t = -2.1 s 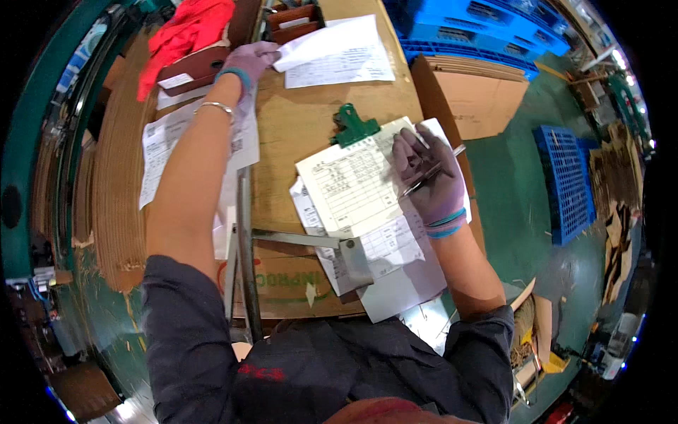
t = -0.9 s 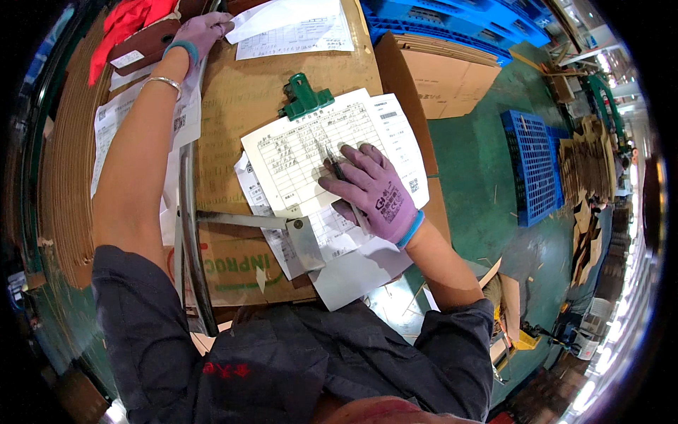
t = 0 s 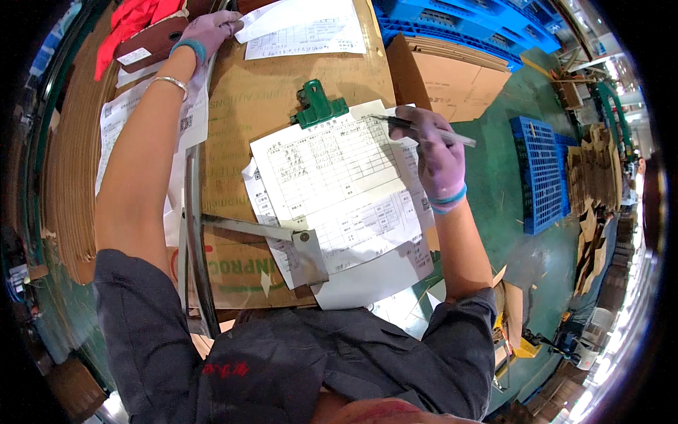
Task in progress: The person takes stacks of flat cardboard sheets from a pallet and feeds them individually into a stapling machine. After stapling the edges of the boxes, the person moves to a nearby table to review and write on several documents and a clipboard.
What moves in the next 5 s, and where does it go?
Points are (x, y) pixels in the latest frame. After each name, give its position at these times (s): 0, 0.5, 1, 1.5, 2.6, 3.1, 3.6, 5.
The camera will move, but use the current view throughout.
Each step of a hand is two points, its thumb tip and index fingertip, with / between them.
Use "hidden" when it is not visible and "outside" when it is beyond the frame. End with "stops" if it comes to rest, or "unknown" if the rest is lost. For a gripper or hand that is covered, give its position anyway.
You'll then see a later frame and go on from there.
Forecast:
pen with black grip: (424, 129) (412, 148) (413, 146) (414, 145) (413, 147) (413, 145) (417, 147) (418, 148)
left hand: (241, 24)/(236, 17) (227, 28)/(233, 18) (230, 28)/(232, 21) (222, 31)/(231, 20) (242, 28)/(238, 24) (242, 28)/(239, 24) (229, 26)/(235, 16) (241, 29)/(239, 24)
right hand: (418, 125)/(407, 114) (384, 139)/(385, 134) (385, 138)/(386, 135) (386, 137)/(386, 136) stops

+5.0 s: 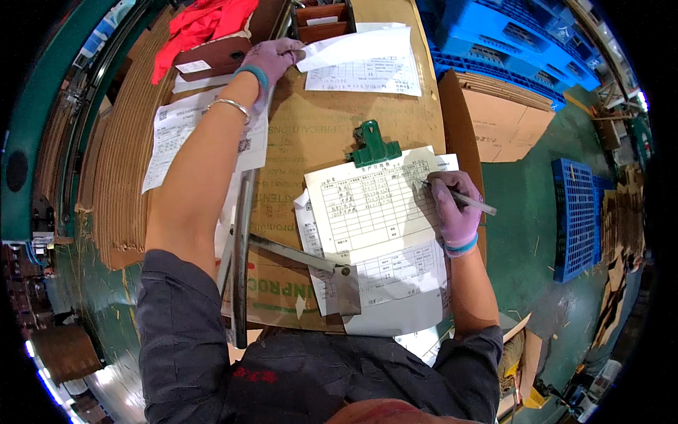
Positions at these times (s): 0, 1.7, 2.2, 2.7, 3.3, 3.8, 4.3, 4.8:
pen with black grip: (462, 197) (470, 202) (453, 198) (454, 196) (454, 197) (454, 198) (491, 197) (453, 193)
left hand: (303, 55)/(300, 49) (293, 53)/(293, 45) (285, 55)/(293, 45) (286, 55)/(294, 44) stops
right hand: (437, 186)/(434, 181) (448, 186)/(448, 177) (426, 187)/(429, 181) (428, 188)/(430, 181) (428, 188)/(431, 181) (428, 188)/(430, 181) (472, 182)/(470, 172) (426, 185)/(429, 180)

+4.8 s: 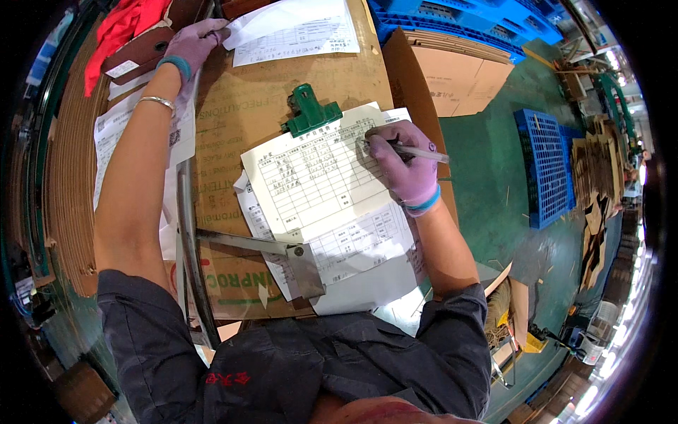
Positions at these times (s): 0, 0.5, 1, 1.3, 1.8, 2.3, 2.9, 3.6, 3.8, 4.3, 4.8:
pen with black grip: (407, 149) (413, 148) (400, 145) (396, 146) (403, 142) (399, 146) (402, 143) (401, 145) (406, 143) (402, 143) (430, 139)
right hand: (375, 144)/(378, 139) (378, 145)/(379, 139) (364, 146)/(367, 140) (362, 148)/(367, 140) (366, 147)/(368, 140) (364, 148)/(368, 141) (368, 143)/(370, 137) (368, 144)/(370, 138) (371, 144)/(371, 138) (370, 144)/(371, 138) (410, 129)/(406, 125)

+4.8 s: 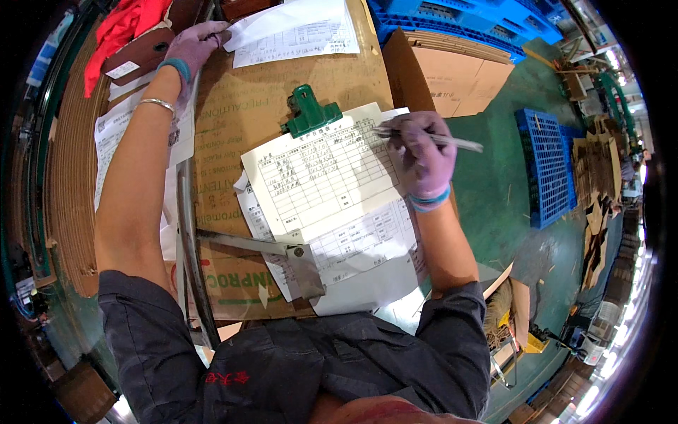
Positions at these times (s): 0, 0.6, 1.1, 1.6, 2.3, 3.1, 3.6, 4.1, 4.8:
pen with black grip: (430, 138) (396, 237) (364, 231) (362, 225) (357, 204) (353, 198) (377, 238) (377, 261) (368, 257)
cream form pad with green clip: (320, 169) (320, 169) (320, 167) (320, 166) (318, 154) (318, 151) stops
printed sheet with barcode and tables: (353, 233) (353, 233) (338, 238) (336, 237) (339, 224) (329, 217) (338, 209) stops
right hand: (409, 128)/(405, 125) (377, 241)/(365, 214) (355, 242)/(339, 214) (358, 226)/(339, 213) (352, 202)/(339, 198) (348, 197)/(334, 187) (363, 237)/(347, 215) (365, 260)/(348, 241) (361, 253)/(344, 233)

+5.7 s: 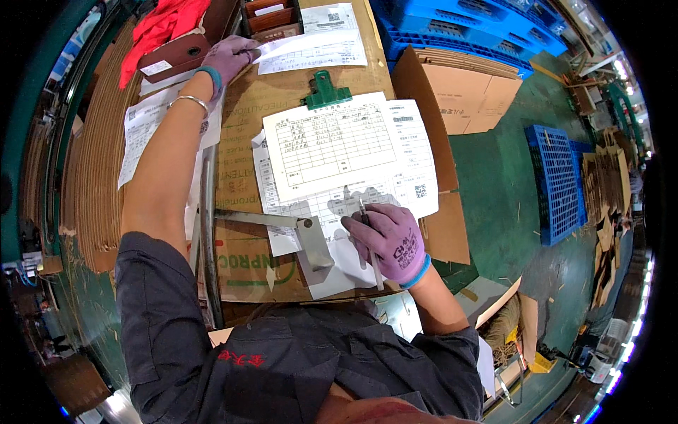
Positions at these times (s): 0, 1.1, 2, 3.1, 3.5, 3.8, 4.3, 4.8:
pen with black grip: (370, 242) (371, 242) (373, 243) (374, 244) (374, 243) (376, 245) (389, 251) (292, 245)
white form with handwritten note: (308, 43) (308, 44) (305, 34) (301, 31) (305, 50) (296, 57) stops
large printed sheet with QR codes: (149, 123) (149, 123) (149, 123) (149, 123) (149, 123) (149, 123) (149, 123) (161, 151)
left hand: (256, 52)/(257, 46) (258, 52)/(258, 46) (251, 48)/(257, 47) (252, 49)/(251, 45) (255, 58)/(258, 55) (243, 41)/(252, 39) (117, 167)/(109, 132) (170, 185)/(175, 162)
right hand: (361, 242)/(348, 221) (363, 241)/(349, 219) (363, 240)/(351, 219) (362, 242)/(352, 218) (363, 240)/(350, 216) (365, 241)/(353, 217) (376, 232)/(361, 211) (249, 195)/(271, 161)

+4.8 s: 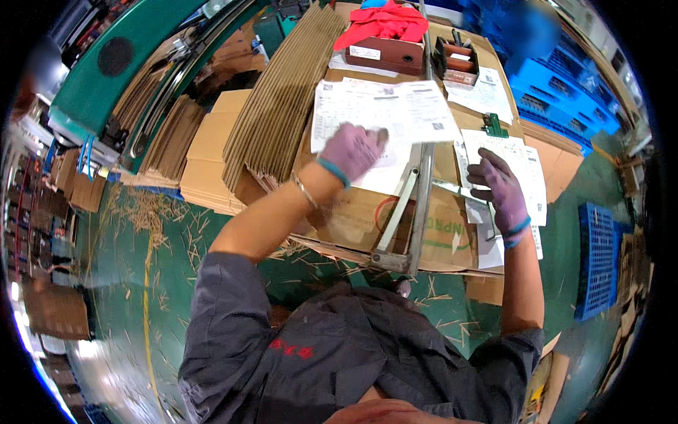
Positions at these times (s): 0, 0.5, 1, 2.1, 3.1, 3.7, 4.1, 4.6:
pen with black grip: (490, 212) (506, 177) (536, 176) (581, 181) (584, 184) (578, 174) (573, 187) (555, 183)
large printed sheet with QR codes: (383, 114) (405, 135) (448, 107) (501, 95) (539, 96) (522, 118) (498, 145) (479, 150)
left hand: (366, 148)/(379, 132) (383, 201)/(399, 174) (378, 125)/(355, 105) (444, 96)/(440, 93) (458, 115)/(456, 111) (447, 108)/(447, 92) (443, 90)/(437, 74) (428, 112)/(429, 91)
right hand: (489, 164)/(481, 156) (480, 167)/(481, 150) (518, 166)/(522, 146) (588, 171)/(571, 155) (573, 165)/(572, 154) (567, 157)/(568, 149) (562, 174)/(557, 162) (544, 174)/(538, 160)

